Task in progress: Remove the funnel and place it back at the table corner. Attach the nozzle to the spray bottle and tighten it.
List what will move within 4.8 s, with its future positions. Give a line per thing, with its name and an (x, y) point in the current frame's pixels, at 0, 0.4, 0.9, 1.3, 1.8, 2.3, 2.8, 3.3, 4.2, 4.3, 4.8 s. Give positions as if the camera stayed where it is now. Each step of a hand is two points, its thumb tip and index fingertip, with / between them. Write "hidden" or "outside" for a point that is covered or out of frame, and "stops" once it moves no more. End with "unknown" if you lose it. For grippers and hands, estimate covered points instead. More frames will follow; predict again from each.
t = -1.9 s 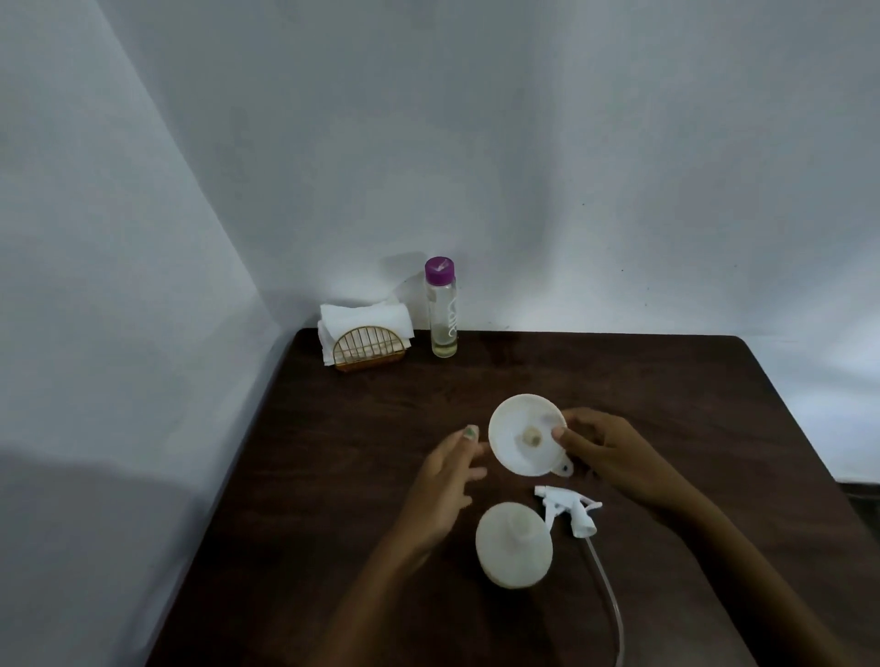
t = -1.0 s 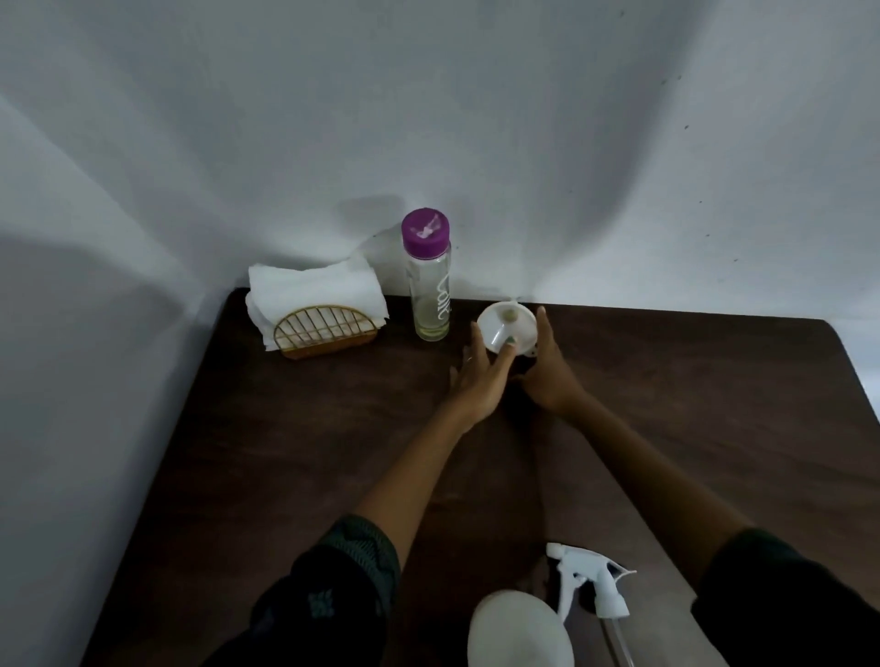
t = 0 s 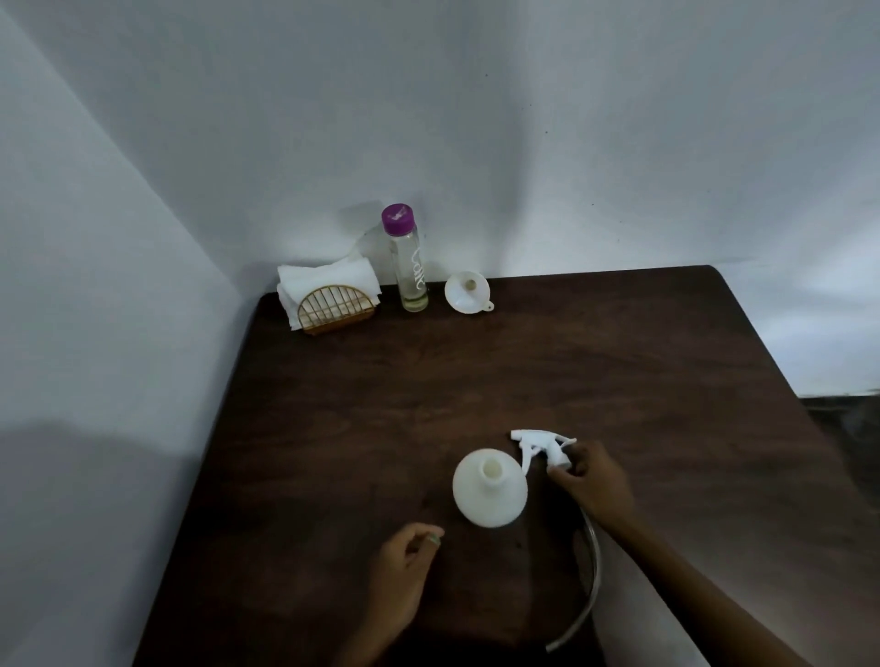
white spray nozzle with tube: (546, 447) (546, 448) (590, 381) (573, 324) (526, 280) (574, 219) (599, 249) (603, 292) (495, 447) stops
translucent spray bottle: (490, 487) (490, 487) (490, 487) (490, 487) (490, 487) (490, 487) (490, 487) (507, 493) (497, 504) (497, 501) (485, 507)
left hand: (436, 539)/(448, 537) (512, 619)/(521, 619) (562, 621)/(565, 602) (531, 587)/(538, 580) (541, 557)/(550, 551) (521, 472)/(534, 457) (512, 480)/(508, 430) (520, 484)/(506, 450) (499, 483)/(487, 459) (502, 481)/(483, 459) (476, 485)/(477, 472)
right hand: (546, 469)/(559, 464) (555, 467)/(561, 485) (594, 402)/(596, 406) (581, 352)/(585, 346) (545, 325)/(553, 305) (582, 263)/(596, 250) (576, 279)/(608, 270) (562, 328)/(581, 299) (483, 488)/(479, 474) (481, 487)/(481, 473) (454, 474)/(475, 458)

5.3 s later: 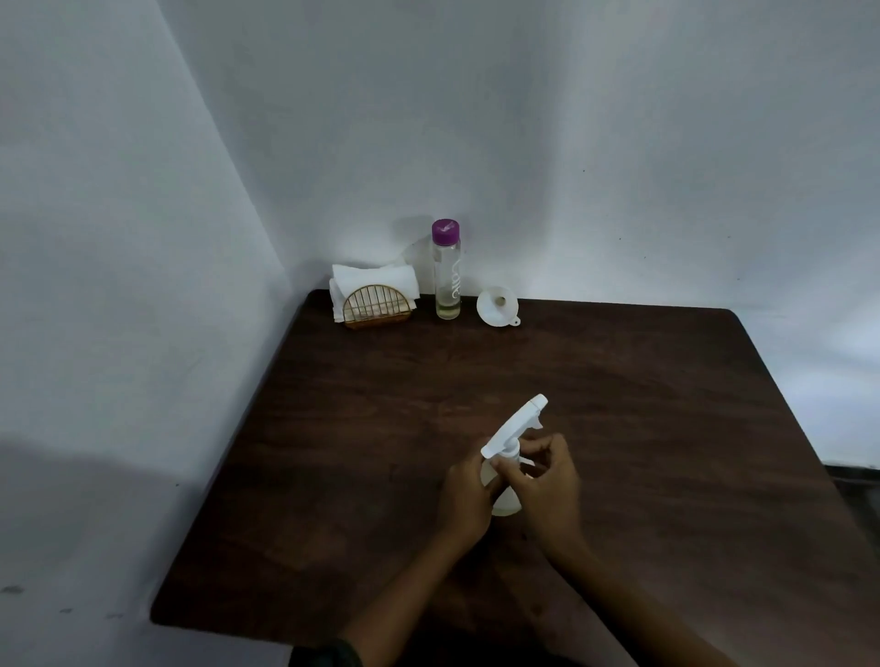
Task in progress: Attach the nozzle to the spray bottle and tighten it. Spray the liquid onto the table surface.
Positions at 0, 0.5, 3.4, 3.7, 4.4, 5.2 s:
white spray nozzle with tube: (513, 429) (515, 430) (581, 485) (632, 511) (645, 417) (601, 268)
translucent spray bottle: (505, 495) (504, 492) (588, 603) (618, 622) (620, 514) (580, 309)
left hand: (516, 460)/(500, 450) (510, 466)/(500, 447) (618, 641)/(567, 571) (587, 570)/(534, 575) (665, 555)/(586, 471) (617, 349)/(569, 307)
right hand: (496, 458)/(516, 449) (502, 475)/(505, 447) (552, 473)/(547, 468) (605, 490)/(595, 491) (605, 465)/(618, 448) (584, 289)/(595, 282)

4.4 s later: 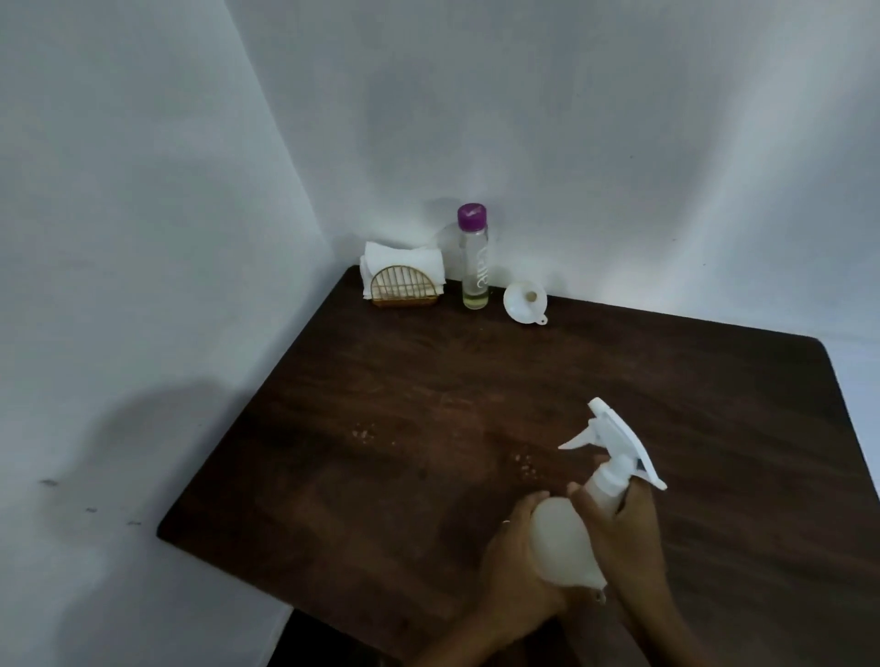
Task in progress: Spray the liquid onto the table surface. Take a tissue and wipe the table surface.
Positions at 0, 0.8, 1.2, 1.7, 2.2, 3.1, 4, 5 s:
white spray nozzle with tube: (617, 440) (628, 269) (621, 248) stops
translucent spray bottle: (569, 539) (601, 316) (601, 308) stops
left hand: (609, 596)/(551, 486) (635, 362)/(590, 310) (621, 352)/(592, 298) (505, 393)/(517, 380) (378, 343)/(383, 332) (377, 277)/(379, 273) (378, 262)/(379, 265) (406, 259)/(409, 251)
right hand: (566, 484)/(590, 469) (607, 291)/(623, 285) (604, 278)/(620, 267) (585, 352)/(580, 346) (417, 326)/(411, 319) (433, 264)/(436, 268) (430, 251)/(430, 254) (411, 261)/(424, 251)

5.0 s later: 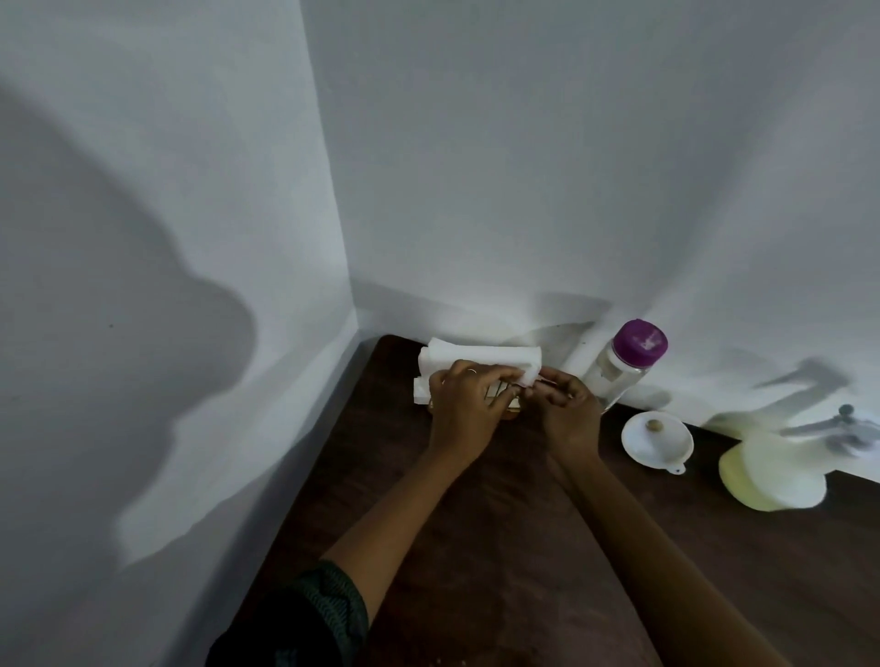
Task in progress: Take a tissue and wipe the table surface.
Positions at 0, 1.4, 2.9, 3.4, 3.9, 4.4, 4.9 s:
white tissue sheet: (481, 364) (490, 367) (448, 456) outside outside outside outside
left hand: (516, 383)/(517, 368) (487, 349)/(486, 357) (402, 435)/(430, 435) (488, 617)/(519, 643) outside outside outside
right hand: (524, 390)/(538, 368) (534, 394)/(521, 364) (484, 447)/(477, 426) outside/(570, 644) outside outside outside

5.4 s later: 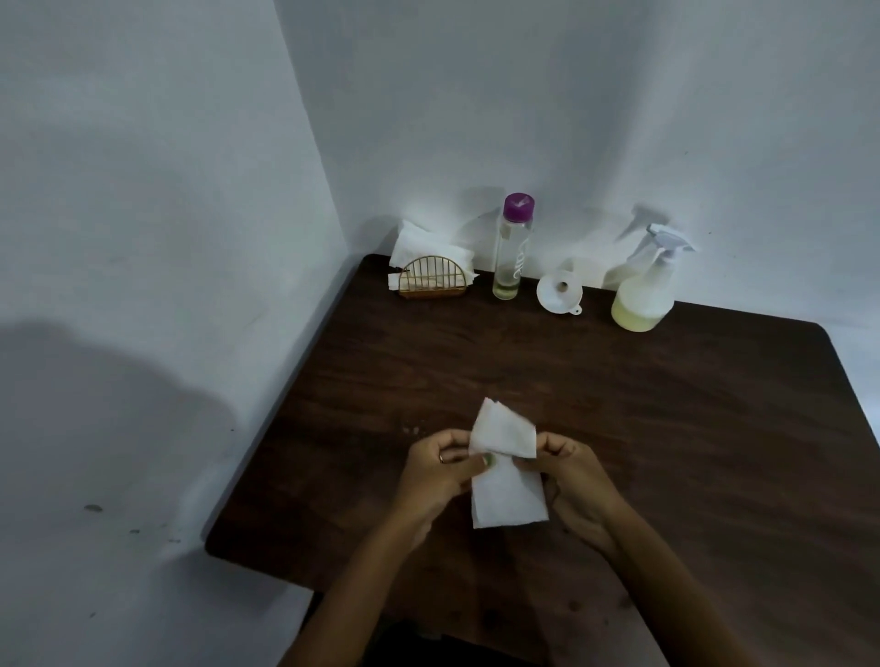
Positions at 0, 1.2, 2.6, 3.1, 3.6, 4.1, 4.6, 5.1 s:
white tissue sheet: (506, 465) (525, 387) (396, 421) (532, 341) (392, 522) (536, 359) (512, 397) (441, 502)
left hand: (492, 455)/(484, 436) (340, 430)/(334, 427) (331, 447)/(302, 434) stops
right hand: (514, 454)/(510, 449) (534, 383)/(534, 373) (392, 448)/(385, 435) (529, 366)/(516, 339) (420, 544)/(392, 533) (523, 398)/(517, 373) (535, 427)/(516, 405) (451, 537)/(429, 517)

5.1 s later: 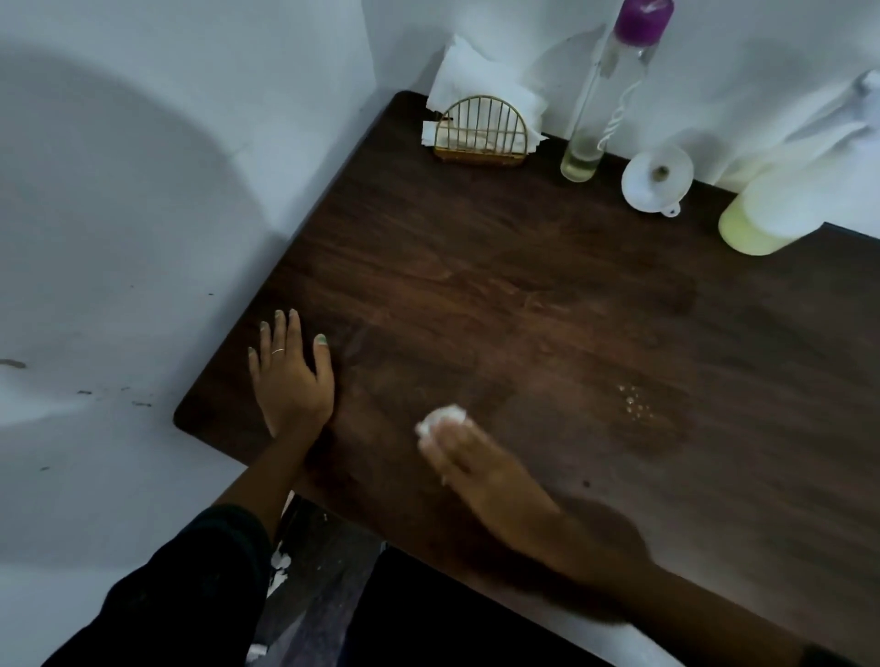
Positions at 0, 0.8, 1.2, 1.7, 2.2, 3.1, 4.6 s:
white tissue sheet: (441, 424) (465, 455) (748, 345) (510, 497) (702, 407) (632, 475) (657, 471)
left hand: (316, 337)/(288, 313) (327, 336)/(288, 313) (330, 338)/(289, 314) (353, 354)/(299, 324) (357, 358)/(303, 330) (611, 460)/(613, 456) (607, 464)/(596, 430)
right hand: (446, 465)/(424, 437) (458, 502)/(433, 480) (730, 381)/(734, 342) (530, 527)/(503, 498) (687, 439)/(682, 405) (638, 469)/(612, 449) (668, 460)/(666, 458)

